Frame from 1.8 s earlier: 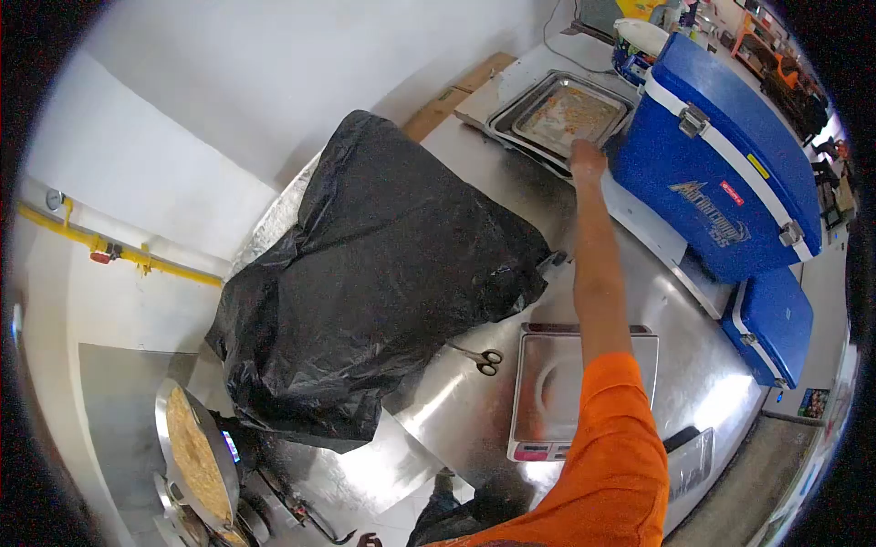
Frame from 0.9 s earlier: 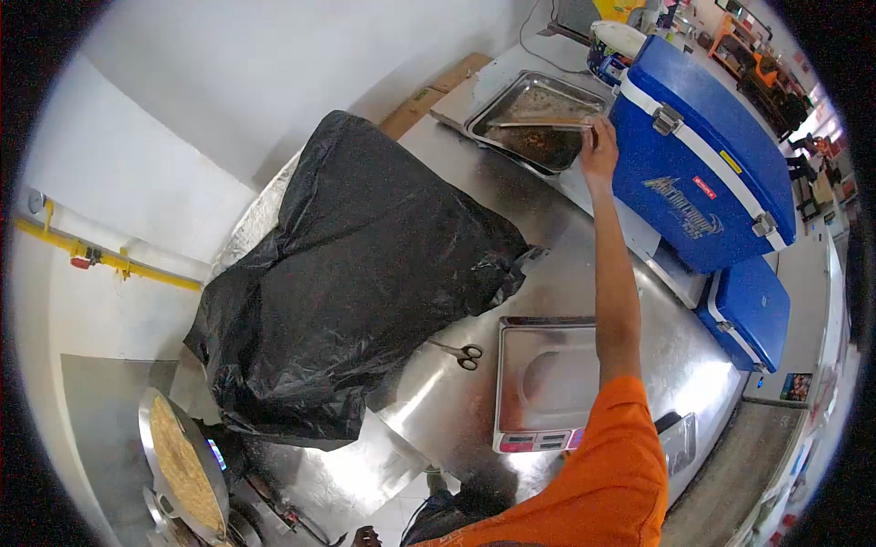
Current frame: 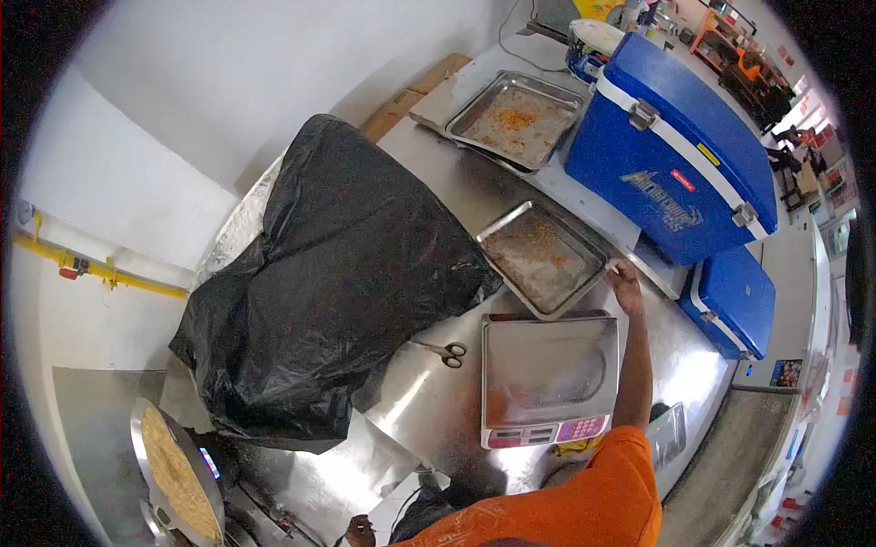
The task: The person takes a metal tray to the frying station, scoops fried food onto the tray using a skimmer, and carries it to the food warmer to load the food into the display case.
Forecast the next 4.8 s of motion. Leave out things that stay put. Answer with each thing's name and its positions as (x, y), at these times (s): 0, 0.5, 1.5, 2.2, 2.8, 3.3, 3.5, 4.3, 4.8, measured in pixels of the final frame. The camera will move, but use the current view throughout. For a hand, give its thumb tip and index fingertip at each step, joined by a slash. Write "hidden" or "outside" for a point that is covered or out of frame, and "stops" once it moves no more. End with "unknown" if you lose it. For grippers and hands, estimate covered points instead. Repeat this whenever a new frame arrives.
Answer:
small metal tray: (543, 258) (524, 232) hidden hidden hidden hidden hidden hidden hidden
large metal tray: (516, 119) (516, 119) (275, 486) outside outside outside outside outside outside
left hand: (365, 524)/(364, 517) (363, 530)/(364, 526) outside outside outside outside outside outside outside
right hand: (608, 274)/(608, 268) (538, 159)/(541, 175) outside/(407, 544) outside outside outside outside outside outside

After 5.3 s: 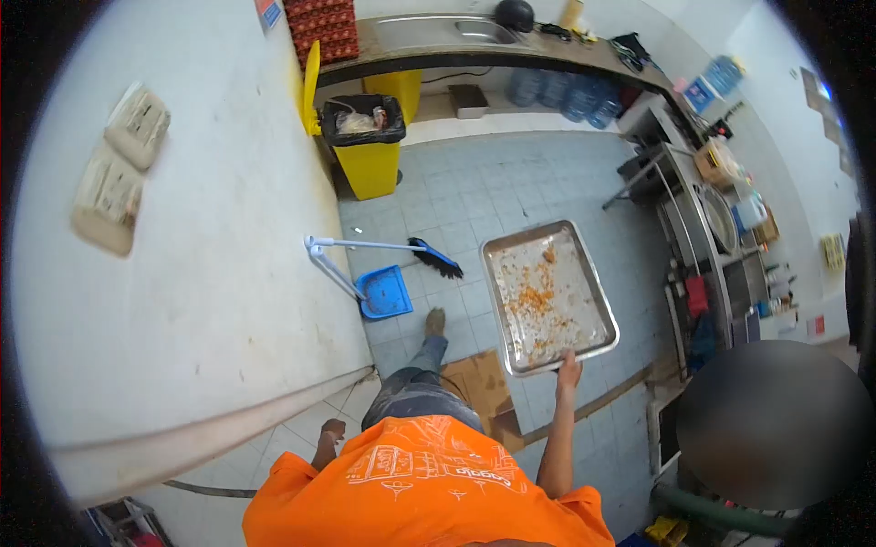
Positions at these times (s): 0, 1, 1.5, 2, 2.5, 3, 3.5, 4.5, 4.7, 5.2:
large metal tray: (547, 295) (392, 56) (381, 90) (399, 102) (417, 222) (351, 434) (243, 515) (134, 521) (132, 534) (126, 545)
left hand: (346, 430)/(345, 434) (461, 386)/(466, 385) (495, 319)/(494, 317) (543, 312)/(539, 319) (493, 422)/(490, 430) (420, 500)/(421, 504) (428, 507)/(437, 501) outside outside unknown
right hand: (568, 351)/(559, 355) (420, 72)/(423, 69) (400, 97)/(402, 90) (416, 109)/(423, 106) (442, 174)/(440, 181) (339, 371)/(344, 374) (234, 468)/(239, 468) (138, 496)/(141, 497) (132, 512)/(135, 512) (125, 525)/(128, 525)

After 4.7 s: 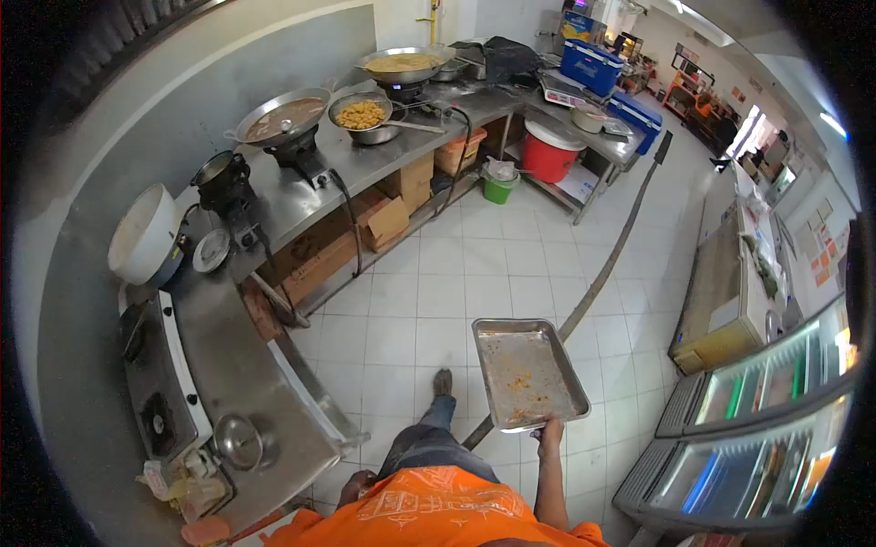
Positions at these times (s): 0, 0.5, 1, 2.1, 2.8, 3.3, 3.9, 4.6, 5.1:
large metal tray: (528, 373) (538, 255) (536, 147) (490, 103) (488, 107) (481, 100) stops
large long-handled mesh strainer: (360, 114) (360, 114) (360, 114) (378, 95) (478, 87) (468, 85) (469, 84) (467, 61) (439, 38)
batch of fried food pieces: (360, 115) (360, 115) (360, 115) (377, 97) (476, 91) (464, 89) (475, 94) stops
left hand: (377, 477)/(374, 480) (428, 229)/(426, 226) (443, 171)/(448, 176) (433, 89)/(433, 90) (530, 87)/(527, 89) (506, 90)/(502, 91) (507, 90)/(502, 89) (518, 72)/(513, 72) (508, 54)/(503, 55)
right hand: (548, 415)/(543, 416) (561, 288)/(556, 291) (557, 161)/(555, 165) (512, 105)/(509, 107) (510, 106)/(508, 112) (543, 118)/(541, 123) (542, 108)/(539, 113) (541, 114)/(538, 120) (529, 114)/(526, 118)

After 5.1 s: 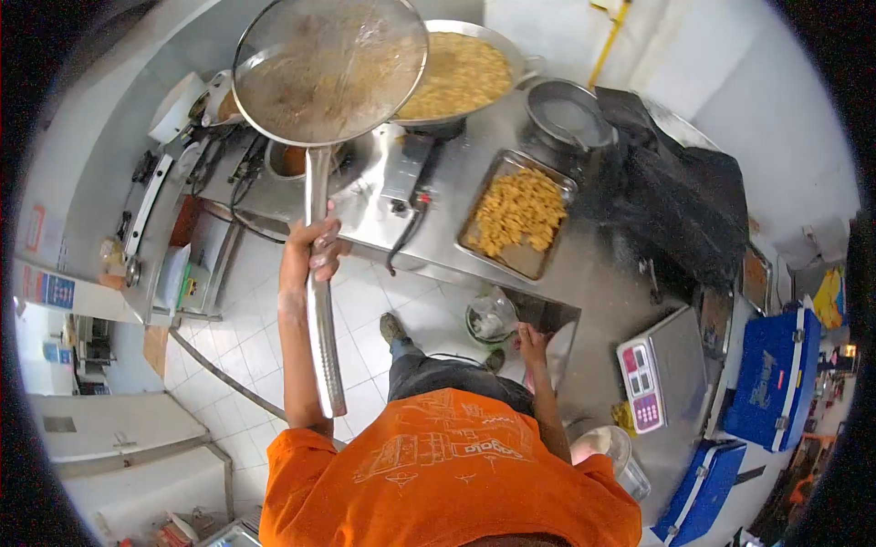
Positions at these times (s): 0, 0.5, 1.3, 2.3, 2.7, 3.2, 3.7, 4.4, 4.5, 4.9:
large long-handled mesh strainer: (330, 66) (256, 171) (286, 147) (306, 140) stops
small wire skimmer: (321, 133) (321, 133) (307, 85) (445, 55) (431, 66) (420, 68) (414, 59) (400, 53) (404, 55) (361, 53)
left hand: (328, 220)/(331, 208) (242, 253)/(245, 248) (257, 211)/(261, 207) (278, 244)/(292, 245) (307, 300)/(312, 307) (304, 278)/(309, 280) (300, 304)/(304, 301) (295, 340)/(300, 337) stops
right hand: (521, 326)/(515, 324) (326, 189)/(343, 164) (308, 154)/(312, 156) (471, 84)/(477, 76) (463, 86)/(468, 79) (472, 95)/(473, 86) (451, 110)/(456, 96) (421, 125)/(427, 103) (418, 124)/(429, 104) (381, 120)/(381, 101)

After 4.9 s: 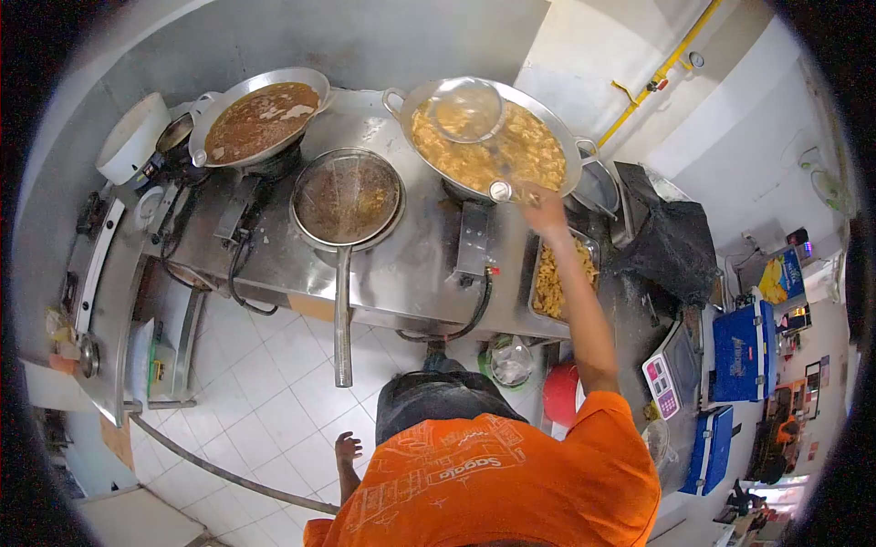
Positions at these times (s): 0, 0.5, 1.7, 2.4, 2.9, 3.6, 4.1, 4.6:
small wire skimmer: (465, 111) (351, 138) (506, 177) (491, 125) (494, 110) (551, 186) (504, 163) (495, 129)
left hand: (345, 434)/(349, 429) (350, 435)/(347, 430) (348, 427)/(353, 426) (363, 408)/(361, 403) (361, 416)/(363, 414) (350, 415)/(350, 409) (347, 418)/(353, 417) (369, 404)/(368, 400)
right hand: (523, 200)/(521, 180) (454, 213)/(436, 188) (587, 194)/(585, 193) (535, 145)/(534, 145) (598, 146)/(584, 138) (656, 217)/(641, 203) (580, 200)/(572, 190) (552, 153)/(551, 148)

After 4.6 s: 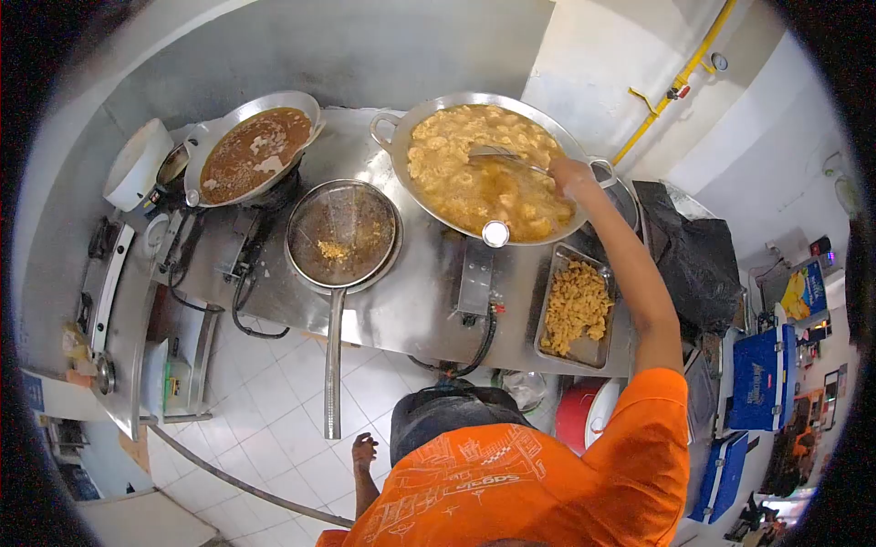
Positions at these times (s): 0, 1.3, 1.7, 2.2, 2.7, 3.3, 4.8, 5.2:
small wire skimmer: (494, 157) (546, 239) (493, 215) (487, 170) (517, 153) (504, 190) (559, 198) (571, 237)
left hand: (369, 437)/(370, 433) (357, 443)/(359, 438) (363, 459)/(361, 451) (363, 439)/(363, 433) (361, 449)/(366, 444) (371, 438)/(374, 433) (363, 439)/(363, 435) (358, 434)/(364, 434)
right hand: (559, 183)/(558, 176) (672, 276)/(659, 261) (591, 259)/(584, 253) (536, 222)/(537, 217) (558, 198)/(557, 197) (580, 230)/(578, 226) (681, 236)/(665, 215) (676, 258)/(670, 247)

